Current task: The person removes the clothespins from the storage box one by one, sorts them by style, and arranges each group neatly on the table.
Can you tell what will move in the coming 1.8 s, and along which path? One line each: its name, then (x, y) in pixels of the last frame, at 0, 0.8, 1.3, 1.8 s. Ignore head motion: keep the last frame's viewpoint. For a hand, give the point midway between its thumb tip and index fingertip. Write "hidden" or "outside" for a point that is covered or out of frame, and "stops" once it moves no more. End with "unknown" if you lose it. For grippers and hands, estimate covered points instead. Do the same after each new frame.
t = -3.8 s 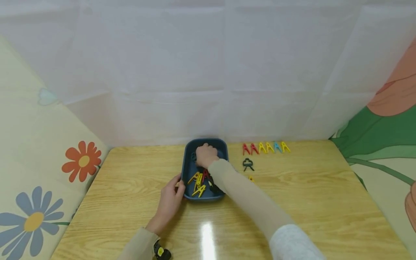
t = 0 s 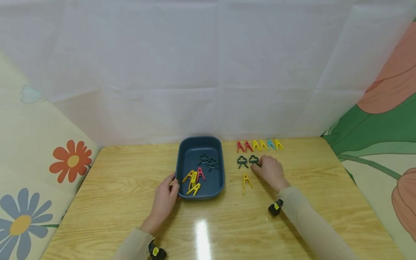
right hand: (242, 166) (242, 157) (228, 147) (207, 142)

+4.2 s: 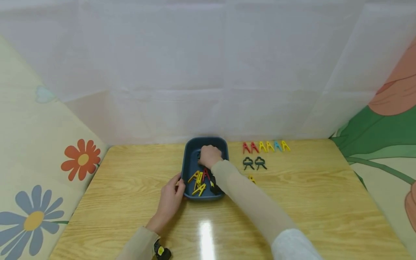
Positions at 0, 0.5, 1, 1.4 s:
dark green clover-shaped clip: (200, 155) (199, 155) (200, 152) (205, 147)
right hand: (188, 159) (189, 159) (189, 157) (196, 154)

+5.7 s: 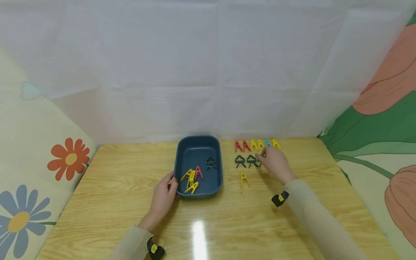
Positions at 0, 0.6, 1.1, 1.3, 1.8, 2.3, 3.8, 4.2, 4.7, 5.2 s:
red clothespin: (198, 173) (198, 173) (198, 173) (198, 173) (198, 172) (197, 171) (247, 143) (268, 140) (284, 141) (284, 144)
right hand: (245, 155) (216, 151) (192, 165) (188, 170) (186, 175) (187, 176) (234, 149) (254, 146) (270, 146) (271, 148)

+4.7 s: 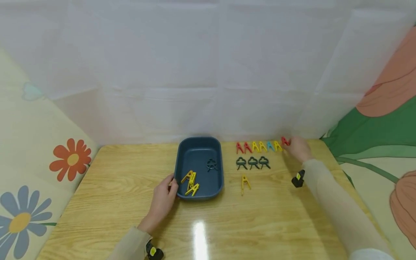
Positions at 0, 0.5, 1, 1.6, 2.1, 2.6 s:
right hand: (271, 147) (273, 149) (272, 148) (272, 148) (271, 144) (256, 143)

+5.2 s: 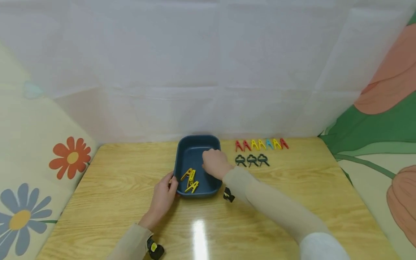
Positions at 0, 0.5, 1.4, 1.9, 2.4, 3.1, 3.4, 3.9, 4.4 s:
dark green clover-shaped clip: hidden hidden (202, 161) (201, 159) (200, 156) (226, 145) (243, 143) (268, 147) (275, 157)
right hand: (192, 163) (191, 164) (190, 164) (190, 163) (190, 160) (217, 151) (234, 152) (256, 154) (264, 163)

